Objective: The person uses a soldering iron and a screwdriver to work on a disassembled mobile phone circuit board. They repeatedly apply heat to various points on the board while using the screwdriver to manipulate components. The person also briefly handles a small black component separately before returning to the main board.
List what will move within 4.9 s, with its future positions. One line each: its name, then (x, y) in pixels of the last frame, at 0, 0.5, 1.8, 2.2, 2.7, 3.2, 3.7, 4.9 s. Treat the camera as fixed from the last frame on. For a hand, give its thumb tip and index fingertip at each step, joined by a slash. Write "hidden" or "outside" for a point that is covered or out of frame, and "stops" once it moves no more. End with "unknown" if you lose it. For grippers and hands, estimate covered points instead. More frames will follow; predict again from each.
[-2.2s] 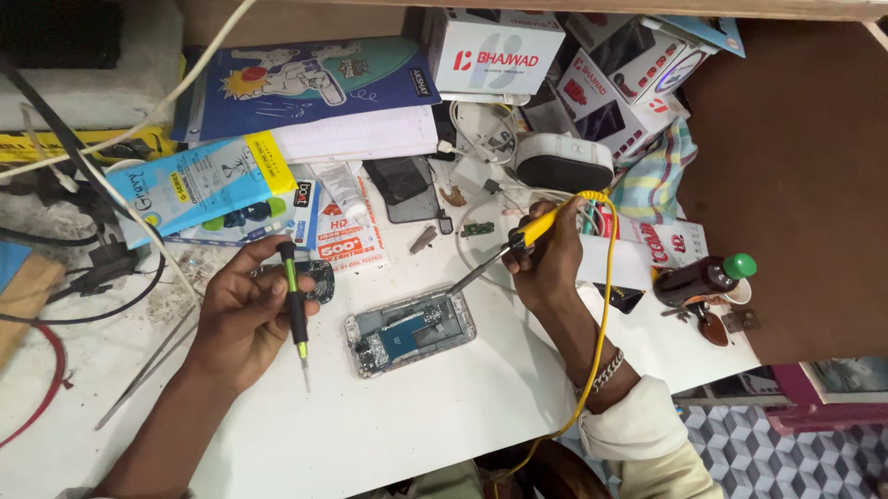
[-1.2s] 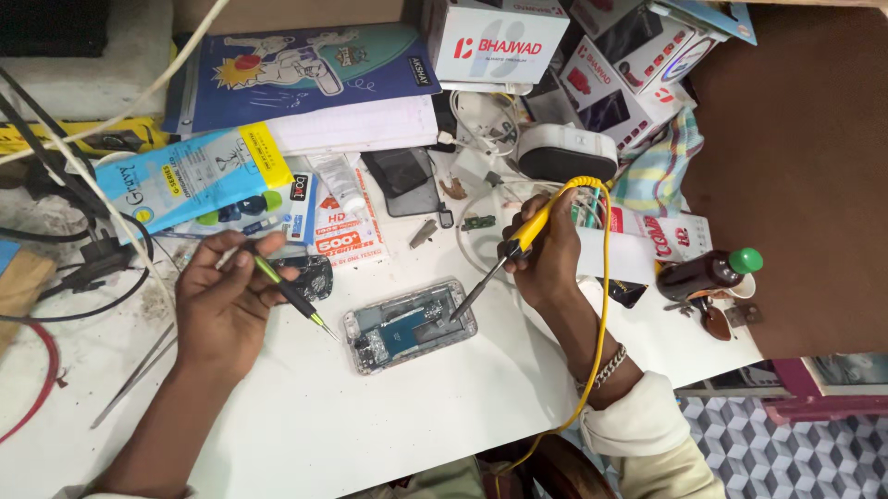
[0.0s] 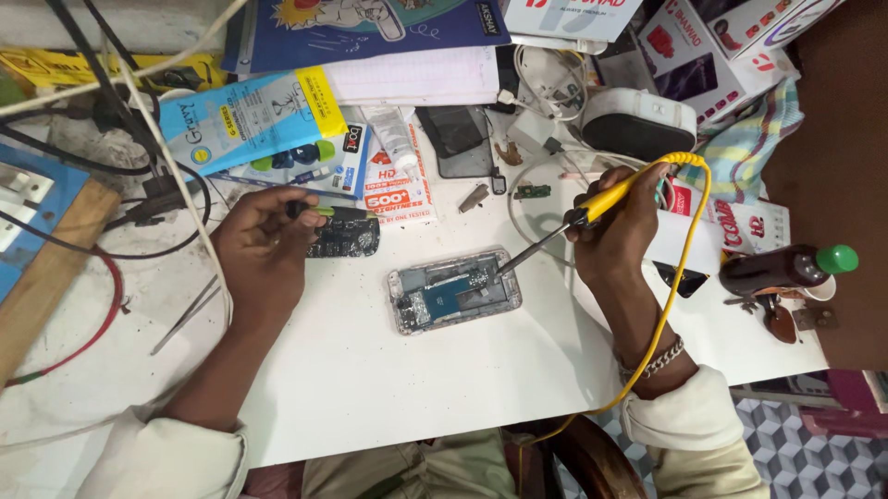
yellow soldering iron: (602, 202) (603, 205) (551, 204) (565, 205) (552, 210) (537, 190) (554, 198) (568, 208)
black and green screwdriver: (314, 211) (365, 221) (359, 230) (360, 227) (360, 226) (357, 232) (359, 235) (369, 262)
left hand: (315, 215)/(300, 194) (326, 227)/(339, 202) (351, 234)/(335, 222) (346, 231)/(337, 220) (336, 230)/(336, 215) (327, 237)/(333, 221) (331, 239)/(328, 220) (346, 231)/(350, 220)
right hand: (671, 166)/(611, 186) (670, 166)/(611, 187) (582, 182)/(555, 196) (608, 184)/(578, 195) (585, 185)/(563, 202) (559, 154)/(547, 180) (588, 170)/(558, 194) (610, 150)/(582, 183)

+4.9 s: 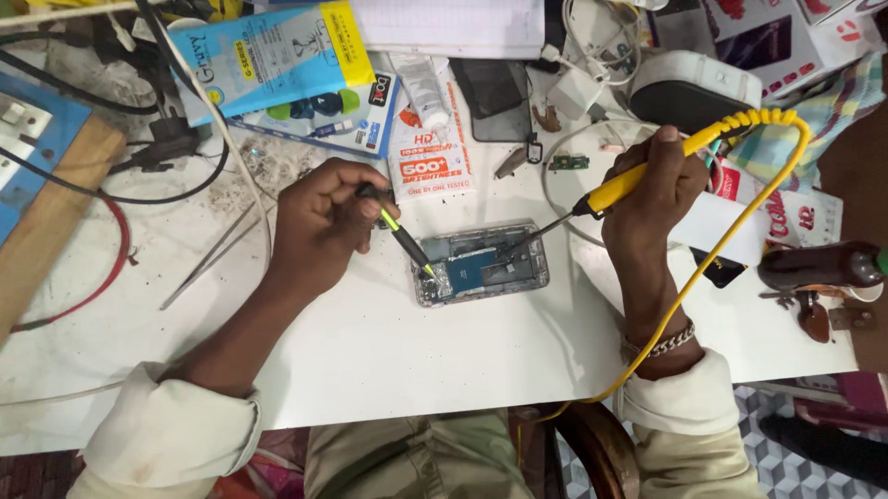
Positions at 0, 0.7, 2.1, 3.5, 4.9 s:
yellow soldering iron: (615, 190) (612, 194) (611, 196) (617, 188) (629, 176)
black and green screwdriver: (400, 233) (400, 237) (400, 236) (393, 234) (375, 239)
left hand: (378, 199)/(381, 187) (385, 206)/(384, 191) (385, 206)/(383, 187) (368, 191)/(368, 178) (362, 186)/(371, 179)
right hand: (673, 130)/(634, 164) (671, 132)/(629, 171) (671, 137)/(630, 173) (681, 128)/(635, 167) (710, 125)/(648, 154)

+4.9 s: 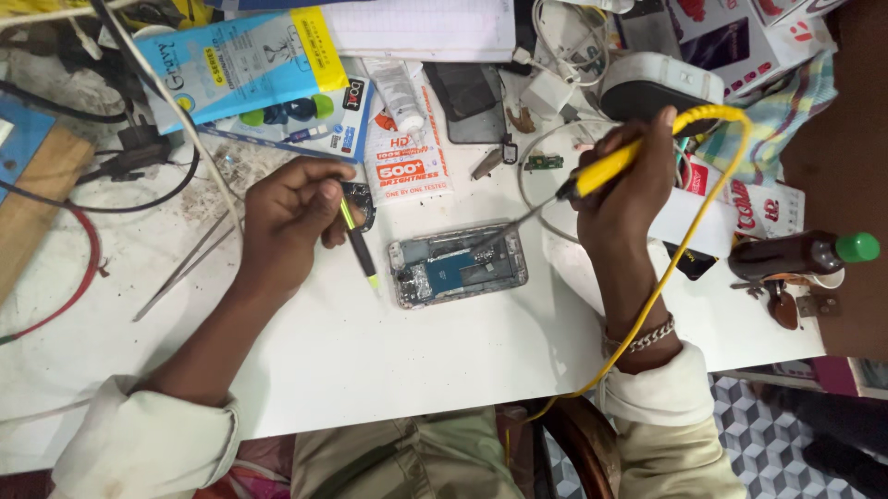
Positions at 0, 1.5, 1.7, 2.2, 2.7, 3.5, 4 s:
yellow soldering iron: (605, 169) (602, 144) (572, 154) (626, 162) (607, 171) (582, 189) (579, 191)
black and green screwdriver: (355, 238) (381, 198) (411, 219) (378, 237) (386, 231) (388, 239) (388, 244)
left hand: (339, 185)/(349, 178) (333, 205)/(311, 197) (366, 232)/(340, 229) (348, 205)/(346, 181) (362, 208)/(358, 190) (370, 217)/(374, 187) (373, 220)/(377, 188)
right hand: (680, 118)/(622, 148) (558, 178)/(587, 132) (527, 206)/(558, 164) (687, 166)/(628, 142) (644, 132)/(599, 165) (608, 151)/(573, 181) (606, 151)/(574, 183)

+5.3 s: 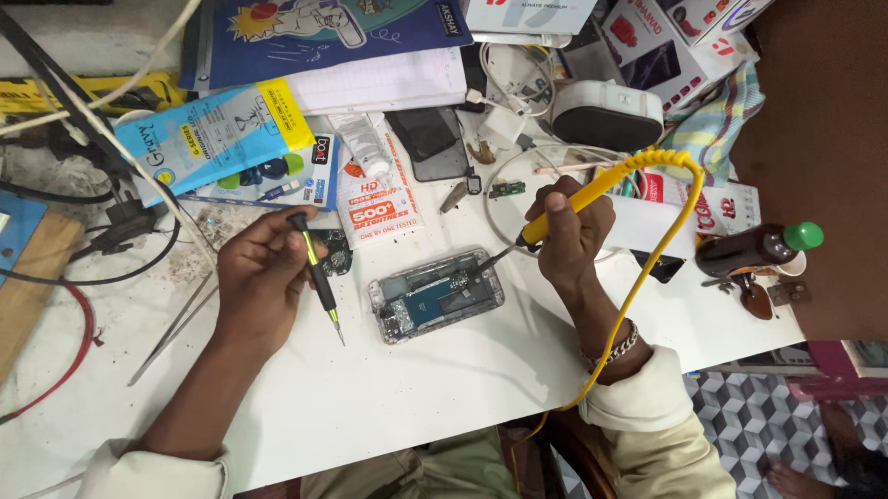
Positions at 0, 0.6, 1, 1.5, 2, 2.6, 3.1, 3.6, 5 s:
black and green screwdriver: (319, 277) (322, 278) (313, 270) (309, 251) (302, 247) (298, 229) (333, 242) (341, 258) (316, 261)
small black circuit board: (327, 252) (327, 252) (327, 252) (327, 252) (327, 252) (327, 252) (324, 299) (317, 331) (317, 331)
left hand: (303, 238)/(311, 215) (323, 255)/(325, 227) (319, 252)/(311, 218) (318, 249)/(309, 218) (307, 245)/(292, 228) (315, 248)/(272, 181) (329, 266)/(334, 210) (348, 275)/(348, 233) (349, 272)/(317, 252)
right hand: (556, 195)/(536, 218) (560, 195)/(539, 219) (564, 195)/(541, 217) (564, 195)/(541, 217) (577, 192)/(549, 213) (577, 192)/(549, 213) (575, 192)/(548, 212) (572, 191)/(548, 213) (560, 192)/(535, 216)

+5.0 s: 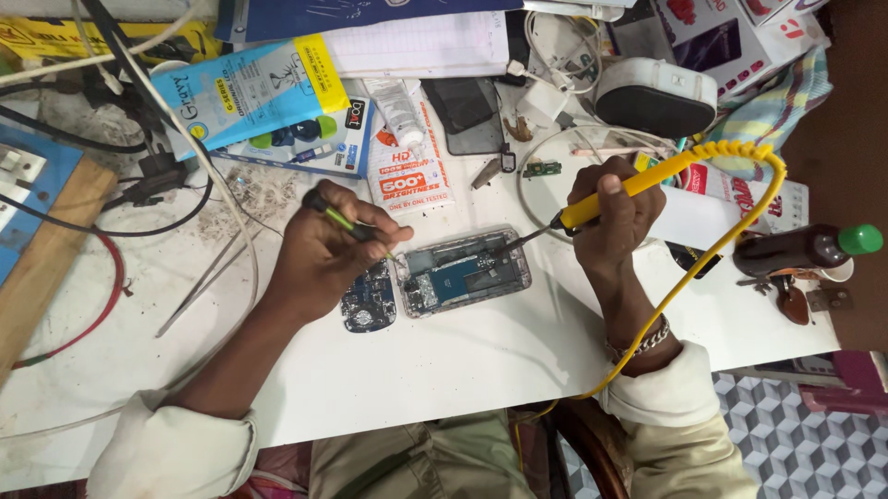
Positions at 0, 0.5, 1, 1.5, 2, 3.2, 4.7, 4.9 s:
black and green screwdriver: (352, 229) (376, 256) (379, 260) (381, 262) (379, 261) (381, 259) stops
left hand: (385, 243)/(354, 220) (403, 275)/(378, 263) (410, 278)/(388, 271) (411, 280)/(388, 273) (409, 280)/(386, 272) (409, 278)/(387, 271) (408, 274)/(394, 263) (411, 277)/(394, 264)
right hand: (616, 175)/(582, 199) (612, 181)/(584, 204) (603, 180)/(590, 201) (608, 177)/(594, 200) (603, 175)/(587, 201) (604, 177)/(586, 203) (599, 193)/(596, 213) (609, 184)/(605, 206)

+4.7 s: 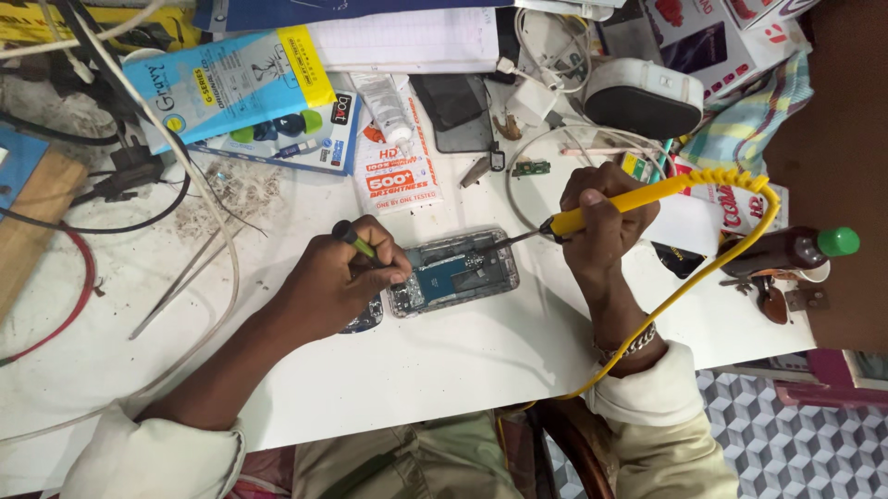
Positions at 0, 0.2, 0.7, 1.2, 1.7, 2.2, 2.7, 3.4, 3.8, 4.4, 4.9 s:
yellow soldering iron: (572, 220) (578, 215) (563, 179) (570, 173) (575, 188) (587, 201) (579, 200) (567, 213) (563, 214) (580, 216) (597, 210)
black and green screwdriver: (366, 249) (368, 251) (370, 251) (368, 250) (366, 251) (370, 253) (370, 253) (371, 253) (366, 249) (363, 235) (295, 204)
left hand: (397, 273)/(382, 261) (399, 275)/(382, 262) (399, 274)/(382, 263) (397, 276)/(381, 267) (397, 272)/(381, 263) (401, 275)/(383, 264) (399, 274)/(381, 264) (396, 274)/(380, 264) (397, 274)/(379, 262) (398, 264)/(392, 241) (331, 205)/(302, 154)
right hand: (592, 192)/(588, 213) (602, 184)/(597, 205) (581, 151)/(567, 170) (584, 154)/(571, 165) (604, 164)/(582, 178) (612, 160)/(602, 178) (602, 161)/(587, 185) (581, 179)/(571, 203) (565, 184)/(559, 207) (544, 206)/(548, 221) (644, 187)/(572, 206)

